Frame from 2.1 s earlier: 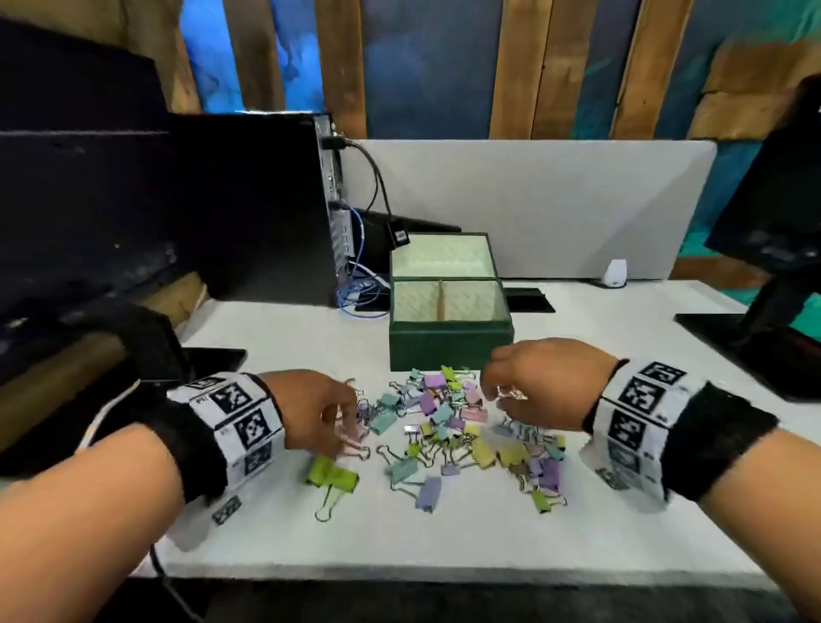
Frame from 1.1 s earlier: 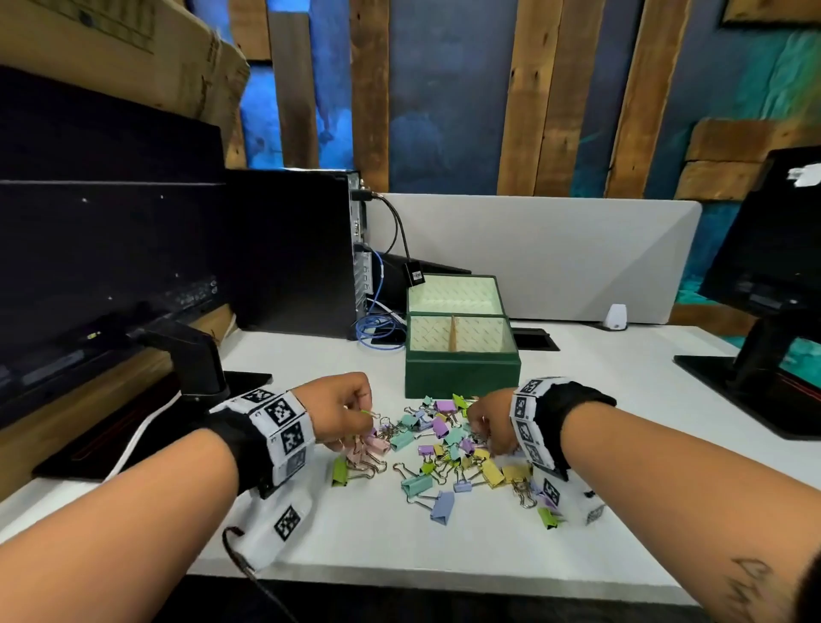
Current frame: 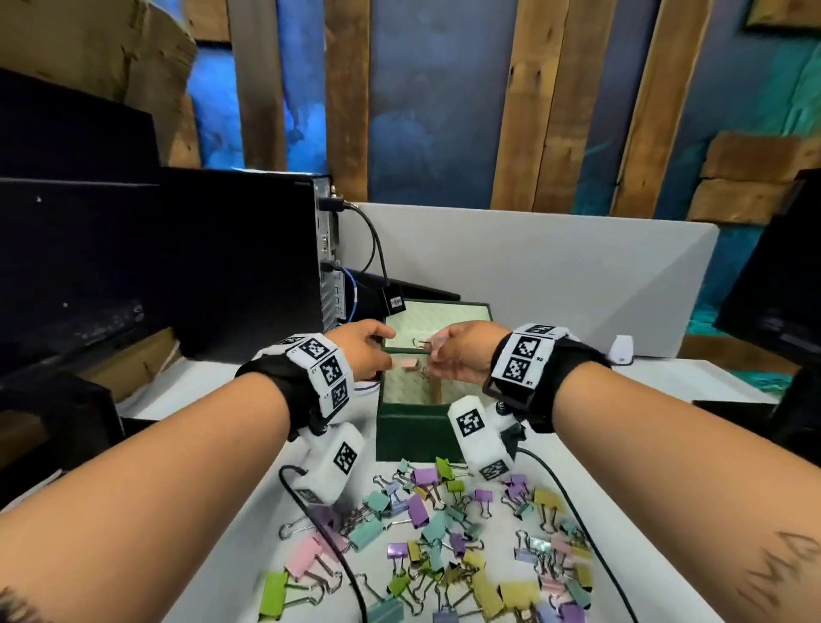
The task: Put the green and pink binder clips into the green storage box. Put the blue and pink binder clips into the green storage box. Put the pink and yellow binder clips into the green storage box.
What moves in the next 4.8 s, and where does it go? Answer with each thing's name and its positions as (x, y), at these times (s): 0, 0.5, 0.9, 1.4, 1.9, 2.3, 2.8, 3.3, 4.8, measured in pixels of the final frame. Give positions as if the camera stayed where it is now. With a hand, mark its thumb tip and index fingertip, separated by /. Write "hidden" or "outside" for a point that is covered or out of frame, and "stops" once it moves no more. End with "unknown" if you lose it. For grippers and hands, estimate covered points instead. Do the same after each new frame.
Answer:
large green binder clip: (273, 595) (273, 595) (279, 596) (284, 533) hidden hidden hidden hidden hidden
teal binder clip: (366, 532) (366, 532) (366, 532) (372, 526) (425, 395) (437, 354) hidden hidden hidden
large pink binder clip: (303, 556) (303, 556) (303, 556) (303, 556) (303, 556) (303, 556) (303, 556) (310, 549) (331, 489)
pink binder clip: (332, 541) (332, 541) (332, 541) (332, 541) (332, 541) (332, 541) (332, 541) (341, 542) (444, 370)
left hand: (396, 363)/(397, 339) (296, 541)/(309, 529) outside/(292, 577) (296, 546)/(323, 508) (380, 374)/(376, 372) (402, 352)/(386, 368) (376, 392)/(375, 400) (312, 580)/(328, 528) (329, 508)/(332, 477)
right hand: (433, 359)/(432, 348) (426, 432)/(407, 423) (389, 536)/(345, 491) (394, 506)/(369, 506) (430, 374)/(421, 390) (446, 345)/(439, 348) (437, 404)/(418, 399) (364, 555)/(319, 544) (439, 371)/(437, 380)

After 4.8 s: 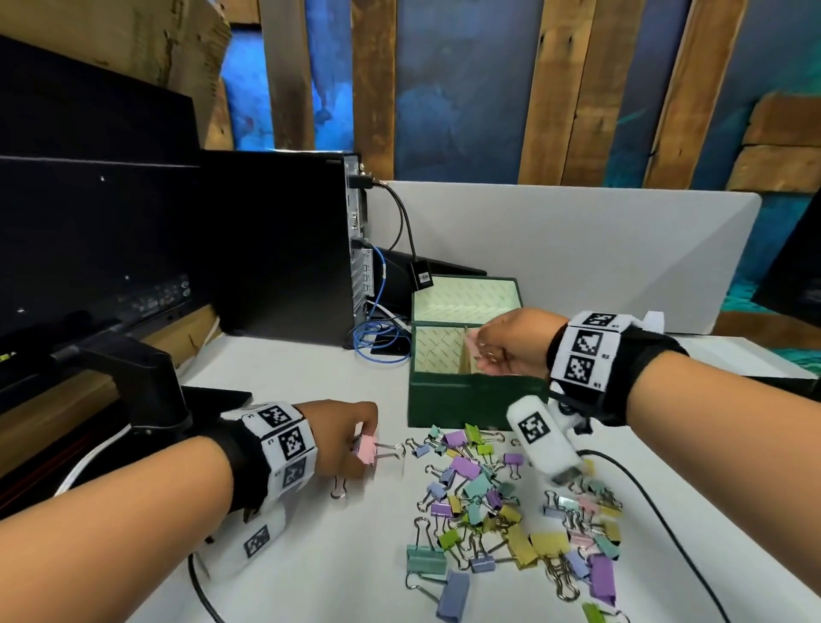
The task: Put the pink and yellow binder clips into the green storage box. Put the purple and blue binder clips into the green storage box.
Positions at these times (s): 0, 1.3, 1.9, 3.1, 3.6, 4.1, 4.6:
large pink binder clip: (367, 450) (439, 372) hidden hidden hidden hidden hidden
purple binder clip: (466, 468) (466, 468) (471, 465) (446, 371) stops
purple binder clip: (455, 438) (463, 440) (519, 389) hidden hidden hidden hidden
large teal binder clip: (426, 561) (426, 561) (426, 561) (426, 561) (426, 561) (427, 559) (401, 475)
teal binder clip: (476, 487) (476, 487) (476, 487) (476, 487) (479, 490) (483, 482) (477, 350)
left hand: (366, 466)/(369, 438) (445, 342)/(444, 328) (467, 476)/(477, 453) (441, 355)/(445, 331) (416, 554)/(456, 545) (421, 580)/(458, 560) (406, 500)/(415, 475)
right hand: (469, 340)/(467, 348) (468, 462)/(441, 439) (507, 382)/(494, 380) (488, 472)/(459, 468) (493, 510)/(458, 490) (487, 499)/(471, 476) (478, 366)/(467, 353)

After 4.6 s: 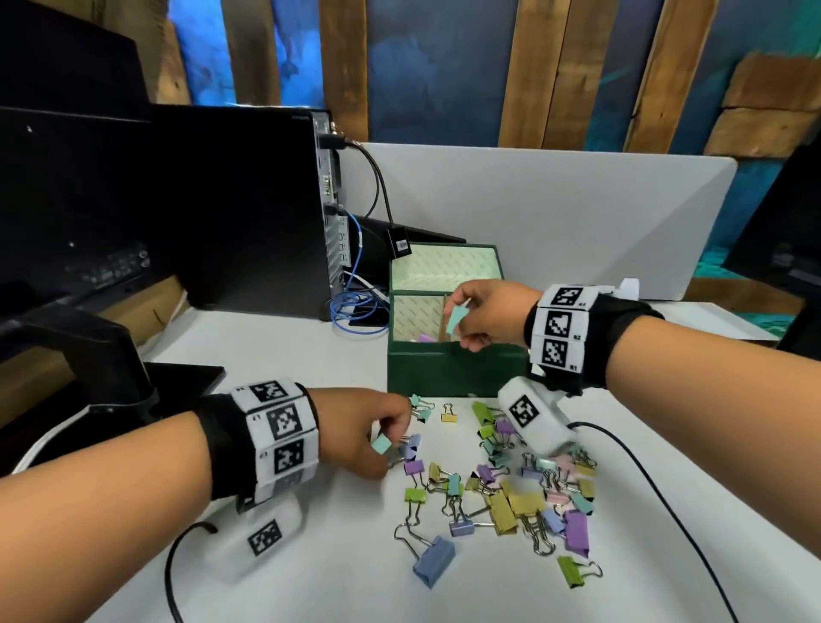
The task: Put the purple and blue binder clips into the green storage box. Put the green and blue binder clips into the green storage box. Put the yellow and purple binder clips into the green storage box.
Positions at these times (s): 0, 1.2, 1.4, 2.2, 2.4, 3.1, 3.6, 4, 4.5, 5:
large blue binder clip: (434, 560) (434, 560) (434, 560) (444, 461) (397, 379) (412, 288) hidden hidden hidden hidden
green binder clip: (482, 412) (482, 412) (483, 417) (488, 341) hidden hidden hidden hidden hidden hidden
large yellow binder clip: (502, 513) (502, 513) (502, 513) (502, 513) (502, 513) (502, 513) (502, 513) (504, 510) (489, 423) (386, 290)
yellow binder clip: hidden (554, 427) (554, 427) (554, 427) (554, 427) (554, 427) (554, 427) (571, 436) (561, 401) (418, 332)
left hand: (386, 468)/(395, 443) (421, 435)/(438, 410) (419, 520)/(452, 494) (457, 484)/(474, 462) (419, 369)/(430, 348) (422, 298)/(422, 278) (497, 421)/(503, 396) (513, 536)/(505, 487) (496, 441)/(505, 414) (398, 302)/(394, 280)
right hand: (458, 333)/(447, 320) (498, 417)/(457, 408) (495, 425)/(461, 414) (480, 327)/(470, 324) (446, 297)/(443, 297) (515, 319)/(496, 310) (570, 434)/(532, 417) (574, 454)/(557, 431) (547, 391)/(544, 378) (457, 304)/(446, 278)

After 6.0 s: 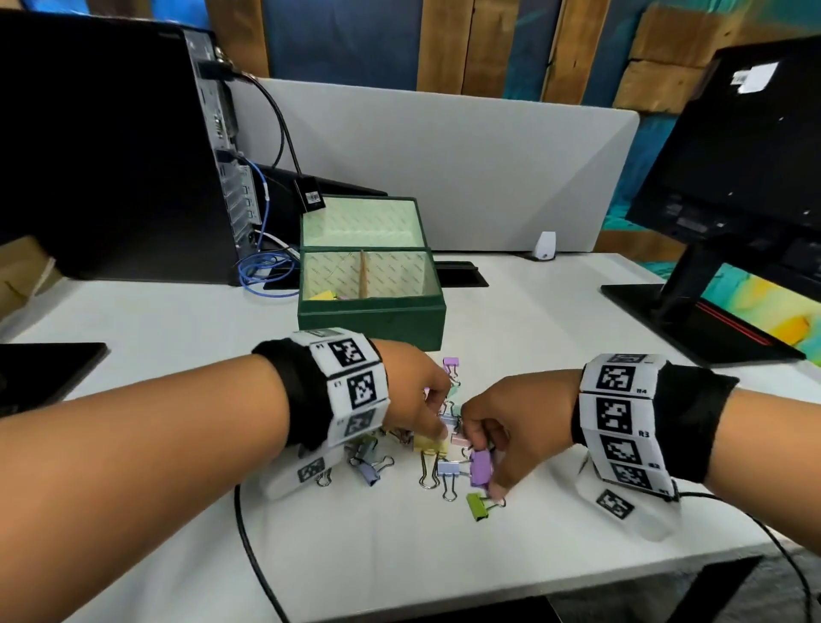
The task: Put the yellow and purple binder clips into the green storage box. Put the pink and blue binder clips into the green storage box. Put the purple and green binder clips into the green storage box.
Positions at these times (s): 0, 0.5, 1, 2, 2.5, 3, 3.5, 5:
large yellow binder clip: (430, 443) (428, 455) (399, 347) hidden hidden hidden hidden hidden
large purple binder clip: (481, 466) (501, 421) (486, 313) (310, 295) (310, 295) (310, 295) (310, 295) hidden
small pink and blue binder clips: (239, 383) (239, 383) hidden hidden hidden (278, 403) (281, 406) hidden
small teal binder clips: (334, 368) (334, 368) (334, 368) (334, 368) (327, 365) (352, 388) hidden hidden
left hand: (448, 428)/(424, 411) (467, 442)/(434, 412) (420, 332)/(410, 323) (323, 283)/(315, 247) (249, 402)/(262, 358) (272, 414)/(291, 400) (271, 415)/(273, 404) (332, 390)/(348, 367)
right hand: (483, 494)/(477, 449) (506, 438)/(495, 418) (492, 327)/(480, 307) (387, 343)/(375, 337) (327, 398)/(295, 359) (358, 413)/(330, 398) (378, 401)/(373, 400) (460, 376)/(440, 356)

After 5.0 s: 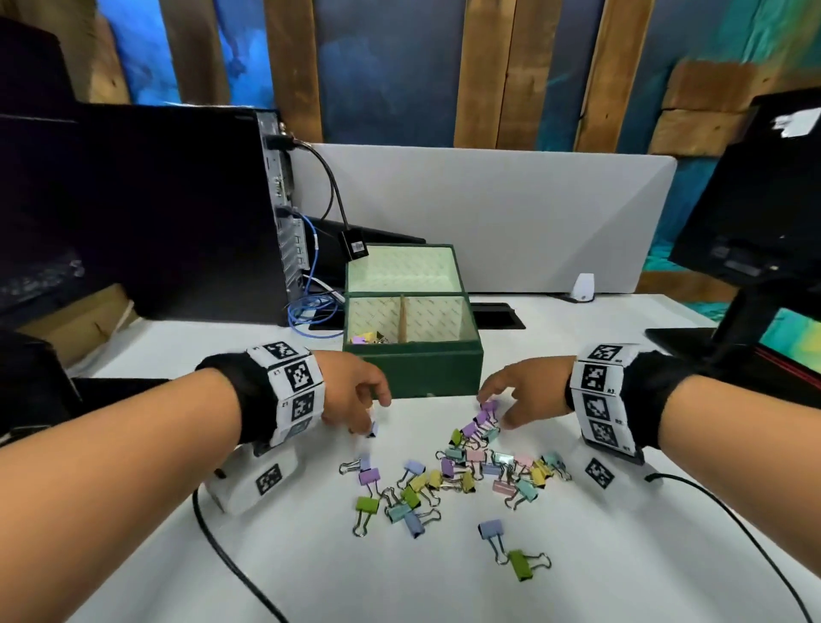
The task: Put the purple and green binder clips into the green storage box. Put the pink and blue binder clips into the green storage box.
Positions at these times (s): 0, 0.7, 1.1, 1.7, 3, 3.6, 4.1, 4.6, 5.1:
bunch of small purple and pink clips: (482, 417) (474, 438) (474, 446) (494, 441) (495, 409) (435, 333) hidden hidden hidden
bunch of small blue and teal clips: (363, 462) (393, 462) (394, 468) (395, 460) (405, 408) (402, 315) hidden hidden hidden
small purple binder clip: hidden hidden hidden hidden (374, 479) (374, 479) (374, 479) (374, 479) (397, 466)
small green binder clip: (367, 505) (367, 505) (367, 505) (367, 505) (367, 505) (367, 505) (367, 505) (367, 505) (394, 484)
bunch of small teal and yellow clips: (549, 466) (549, 466) (549, 466) (549, 466) (549, 466) (549, 466) (549, 466) (592, 489) (527, 487)
left hand: (374, 432)/(389, 410) (384, 473)/(408, 460) (401, 504)/(427, 469) (393, 476)/(409, 465) (414, 440)/(422, 437) (410, 309)/(408, 301) (438, 315)/(435, 310) (373, 500)/(397, 440) (408, 491)/(415, 458)
right hand: (499, 422)/(478, 401) (476, 455)/(448, 429) (471, 477)/(435, 440) (491, 453)/(484, 443) (497, 425)/(483, 426) (438, 304)/(421, 302) (509, 358)/(495, 357) (604, 508)/(567, 461) (511, 499)/(491, 456)

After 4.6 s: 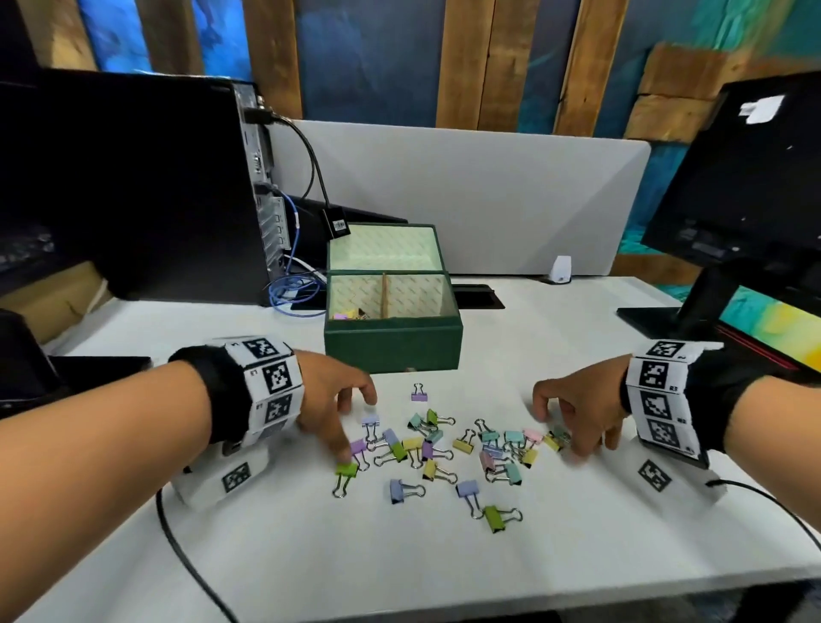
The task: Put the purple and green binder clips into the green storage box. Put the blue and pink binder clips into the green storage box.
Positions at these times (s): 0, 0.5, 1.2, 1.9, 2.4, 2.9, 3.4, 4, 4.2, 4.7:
small purple binder clip: (358, 447) (378, 435) (376, 426) (371, 417) (366, 378) (355, 326) (422, 283) hidden hidden hidden
small green binder clip: (346, 470) (375, 450) hidden hidden hidden hidden hidden hidden hidden hidden
bunch of small teal and yellow clips: (557, 437) (493, 432) (499, 429) (501, 421) (517, 369) (423, 272) hidden hidden hidden hidden
small blue binder clip: (396, 491) (396, 491) (396, 491) (396, 491) (396, 491) (396, 491) (396, 491) (396, 491) (401, 490) (412, 478)
left hand: (355, 465)/(378, 411) (389, 458)/(396, 428) (373, 449)/(394, 434) (370, 432)/(382, 427) (373, 392)/(385, 388) (364, 344)/(368, 335) (420, 289)/(426, 280) (395, 456)/(422, 421) (405, 504)/(435, 415) (415, 491)/(440, 399)
right hand: (572, 468)/(540, 428) (487, 462)/(468, 424) (494, 446)/(484, 436) (495, 444)/(495, 445) (507, 390)/(505, 387) (421, 285)/(426, 279) (482, 331)/(475, 326) (476, 399)/(423, 388) (461, 414)/(409, 389) (527, 470)/(472, 401)

